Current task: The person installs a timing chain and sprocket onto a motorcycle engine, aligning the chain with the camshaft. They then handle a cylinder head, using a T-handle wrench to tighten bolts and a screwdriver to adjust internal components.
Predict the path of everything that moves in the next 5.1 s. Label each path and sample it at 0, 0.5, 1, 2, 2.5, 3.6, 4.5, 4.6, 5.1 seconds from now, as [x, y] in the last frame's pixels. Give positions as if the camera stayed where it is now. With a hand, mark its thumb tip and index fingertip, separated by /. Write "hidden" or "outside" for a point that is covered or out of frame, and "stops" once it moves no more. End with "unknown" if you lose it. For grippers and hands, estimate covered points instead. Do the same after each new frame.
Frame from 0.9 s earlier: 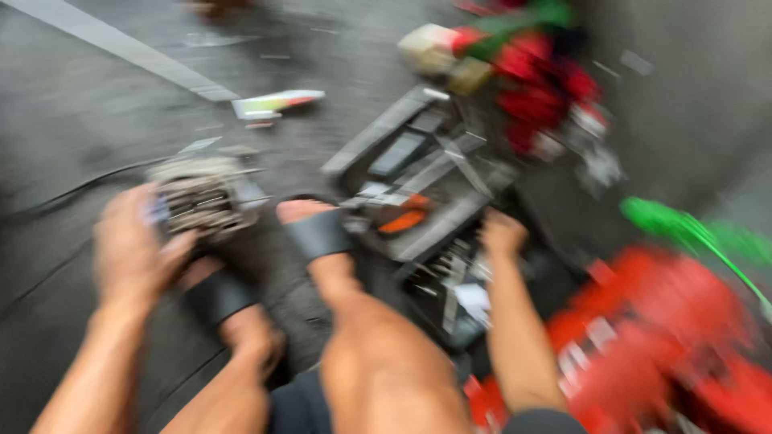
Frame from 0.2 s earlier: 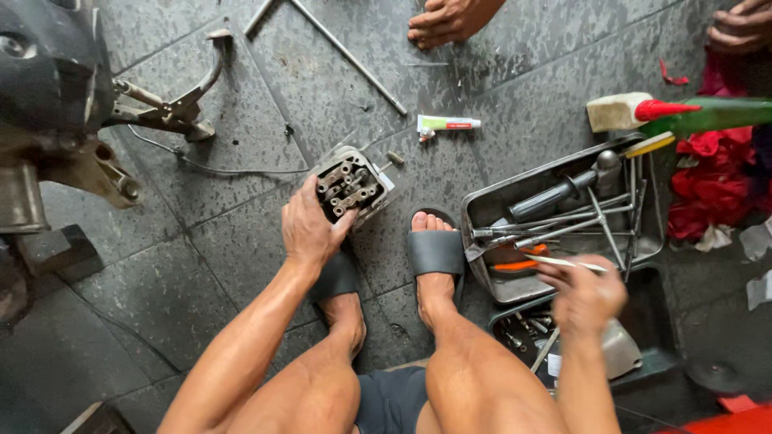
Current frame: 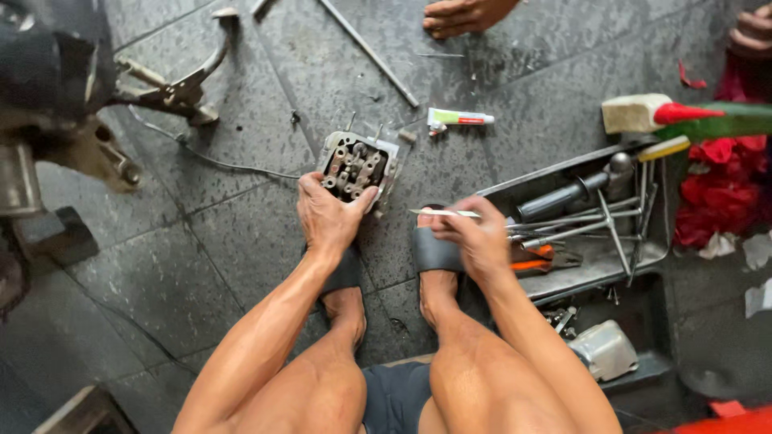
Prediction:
thin metal screwdriver: [444, 213] [392, 196] [391, 198] [403, 194] [412, 213] [376, 164] [388, 162] [399, 163] [386, 166]
left hand: [380, 179]/[313, 158] [375, 191]/[321, 169] [373, 193]/[320, 167] [376, 187]/[316, 119] [382, 218]/[374, 203] [339, 149]/[324, 130] [373, 165]/[322, 123] stops
right hand: [446, 206]/[449, 205] [395, 185]/[396, 186] [385, 194]/[390, 196] [418, 190]/[416, 199] [416, 219]/[421, 214] [370, 154]/[375, 159] [388, 154]/[392, 161] [397, 154]/[400, 160] [371, 169]/[376, 157]

